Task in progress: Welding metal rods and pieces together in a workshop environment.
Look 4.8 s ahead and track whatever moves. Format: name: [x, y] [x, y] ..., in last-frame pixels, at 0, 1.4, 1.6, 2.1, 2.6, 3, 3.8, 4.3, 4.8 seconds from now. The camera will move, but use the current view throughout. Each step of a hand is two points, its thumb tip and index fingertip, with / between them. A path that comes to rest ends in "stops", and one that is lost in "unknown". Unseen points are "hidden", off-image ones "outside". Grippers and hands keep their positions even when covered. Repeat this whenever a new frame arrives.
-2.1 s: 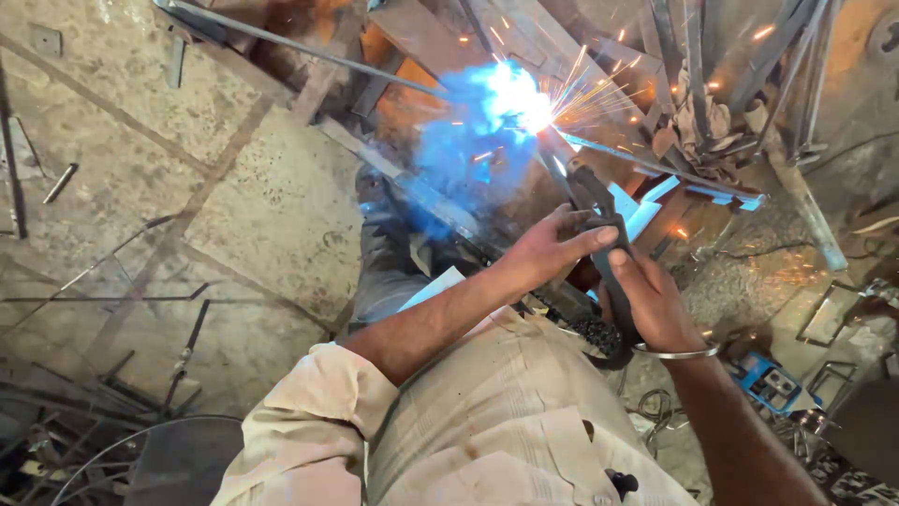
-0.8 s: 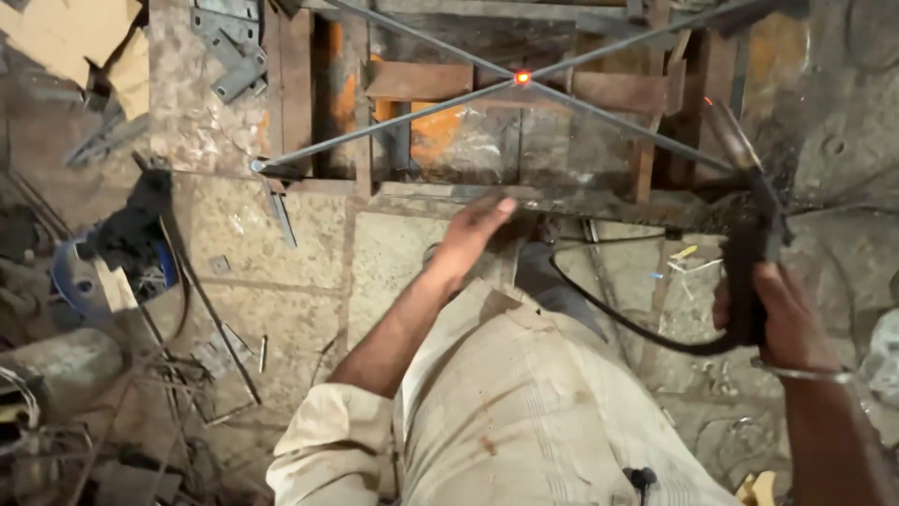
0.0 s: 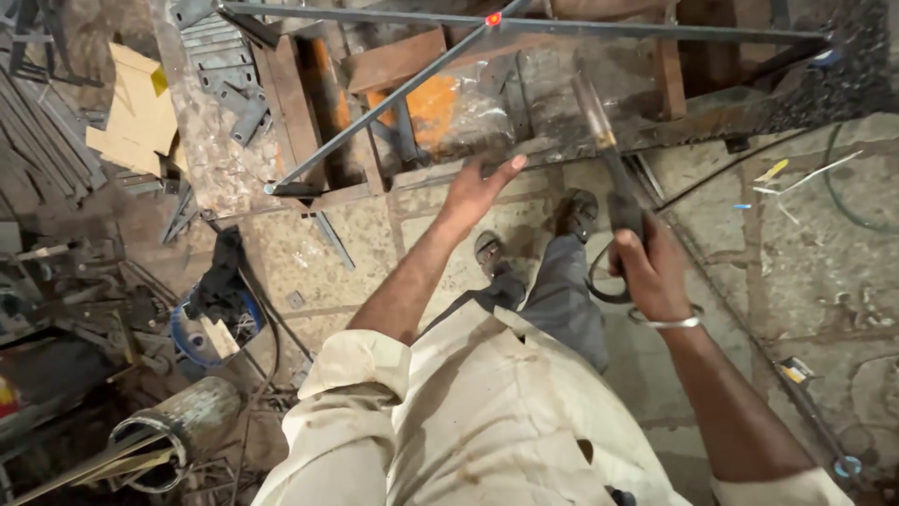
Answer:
black welding torch: [622, 197] [527, 153] [529, 152] [529, 150] [531, 150] [529, 148] [522, 143] stops
left hand: [519, 161]/[496, 155] [523, 172]/[498, 166] [522, 165]/[507, 165] [520, 159]/[498, 188] [522, 160]/[500, 182] [520, 164]/[499, 171] [512, 153]/[509, 168] [511, 152]/[504, 178] [512, 155]/[509, 178]
right hand: [621, 229]/[617, 222] [529, 182]/[547, 163] [527, 181]/[546, 162] [525, 176]/[545, 158] [524, 175]/[544, 160] [525, 179]/[545, 158] [517, 167]/[536, 153] stops

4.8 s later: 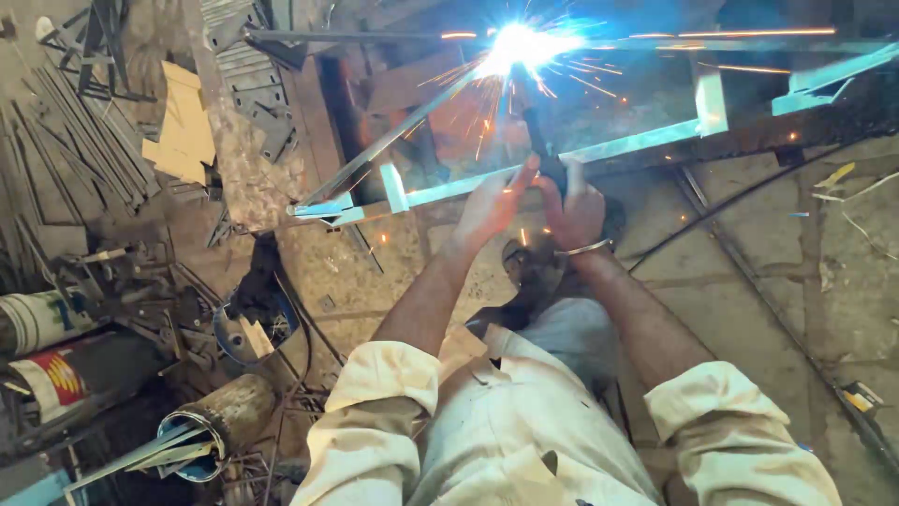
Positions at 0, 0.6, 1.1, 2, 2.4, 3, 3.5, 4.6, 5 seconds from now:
black welding torch: [545, 149] [546, 151] [543, 153] [543, 154] [544, 153] [546, 155] [545, 150] [703, 273] [760, 291]
left hand: [532, 162]/[533, 185] [534, 161]/[528, 187] [532, 162]/[532, 183] [532, 162]/[529, 186] [534, 164]/[529, 181] [534, 164]/[525, 189] [536, 163]/[527, 180] [541, 199]/[531, 178] [550, 189]/[543, 163]
right hand: [541, 176]/[562, 158] [540, 177]/[561, 159] [540, 179]/[562, 159] [539, 179]/[557, 162] [541, 182]/[562, 163] [541, 179]/[563, 167] [541, 181]/[562, 163] [696, 292]/[691, 297] [751, 299]/[755, 293]

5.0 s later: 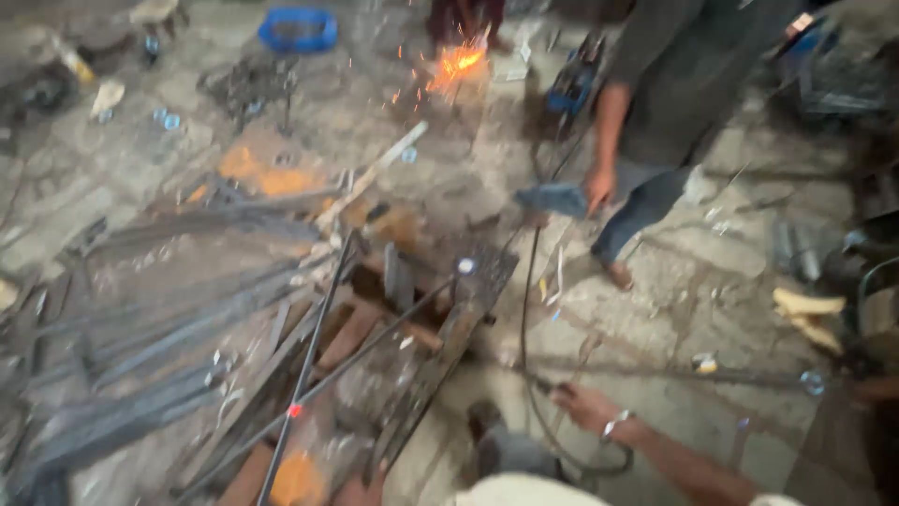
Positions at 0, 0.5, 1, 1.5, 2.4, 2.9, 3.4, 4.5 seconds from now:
black welding torch: [551, 389] [529, 381] [520, 375] [507, 352] stops
bundle of short flat steel bars: [398, 278] [398, 278] [398, 278] [398, 278] [403, 308] [411, 277] hidden [349, 496]
left hand: [380, 466]/[365, 453] outside outside outside outside outside outside outside
right hand: [553, 398]/[555, 392] [530, 388]/[542, 403] [522, 382]/[533, 393] [508, 360]/[517, 369] [421, 310]/[374, 294] [404, 278]/[405, 275] unknown

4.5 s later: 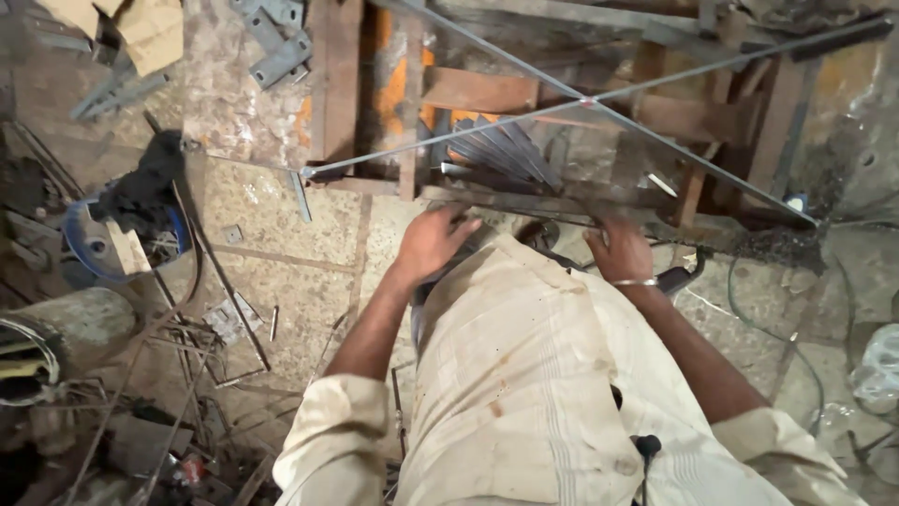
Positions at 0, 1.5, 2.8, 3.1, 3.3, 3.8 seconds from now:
single flat steel bar: hidden [559, 175] [870, 201] [775, 106] [769, 28] [759, 35]
left hand: [477, 225]/[468, 206] [522, 190]/[523, 197] [458, 106]/[444, 93] [394, 100]/[372, 87] [397, 113]/[369, 100] [390, 113]/[360, 106]
right hand: [586, 236]/[595, 215] [628, 242]/[630, 220] [835, 213]/[845, 207] [763, 118]/[781, 114] [727, 41]/[736, 34] [723, 50]/[734, 55]

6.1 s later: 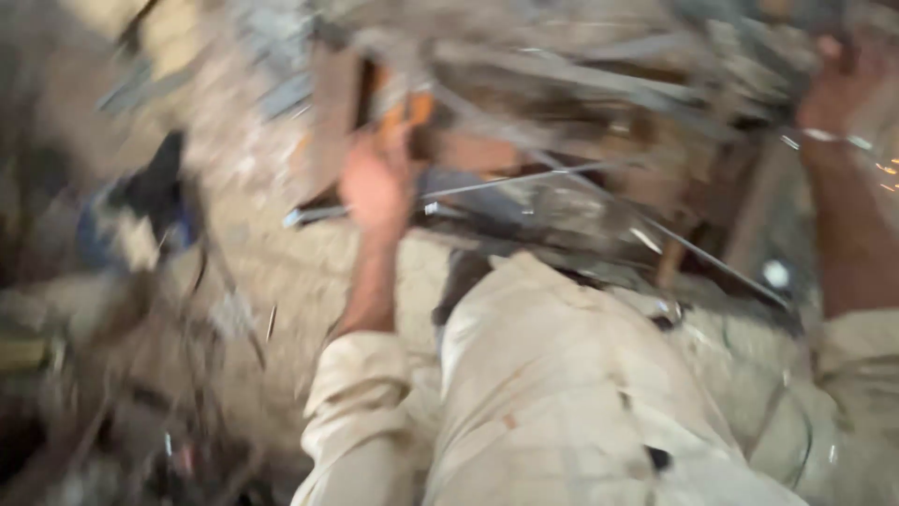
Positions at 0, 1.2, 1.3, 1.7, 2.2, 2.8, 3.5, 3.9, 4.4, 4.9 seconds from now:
single flat steel bar: hidden [758, 139] [749, 144] [742, 141] [766, 177] [670, 171] [669, 168] [668, 181] [669, 192] [670, 196]
left hand: [403, 133]/[373, 130] [397, 123]/[370, 131] [399, 124]/[371, 132] [400, 129]/[377, 142] [385, 119]/[363, 124] [676, 150]/[665, 139] [681, 152]/[671, 161] [681, 151]/[672, 158] [683, 158]/[675, 168] [688, 159]/[678, 161]
right hand: [831, 58]/[843, 37] [752, 151]/[812, 98] [748, 161]/[804, 101] [740, 158]/[792, 104] [769, 176]/[771, 158] [671, 183]/[683, 158] [663, 185]/[673, 167] [661, 242]/[664, 231] [644, 263]/[655, 251] [649, 262]/[659, 247]

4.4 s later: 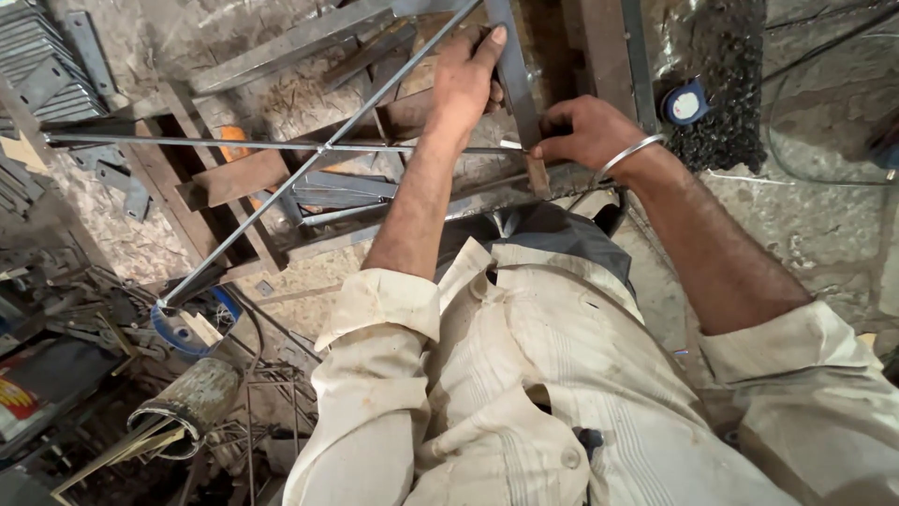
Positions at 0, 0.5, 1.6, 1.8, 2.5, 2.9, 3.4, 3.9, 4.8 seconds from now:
single flat steel bar: [514, 73] [518, 76] outside outside outside [484, 14] [492, 6] [492, 9] [490, 27]
left hand: [500, 31]/[506, 43] [501, 30]/[505, 35] outside outside outside outside outside outside outside/[476, 6]
right hand: [535, 158]/[546, 136] [539, 154]/[549, 128] [558, 38]/[562, 19] [567, 28]/[570, 10] [523, 75]/[526, 64] [522, 93]/[526, 80] [526, 87]/[533, 76] [520, 89]/[525, 72] [518, 101]/[523, 72]

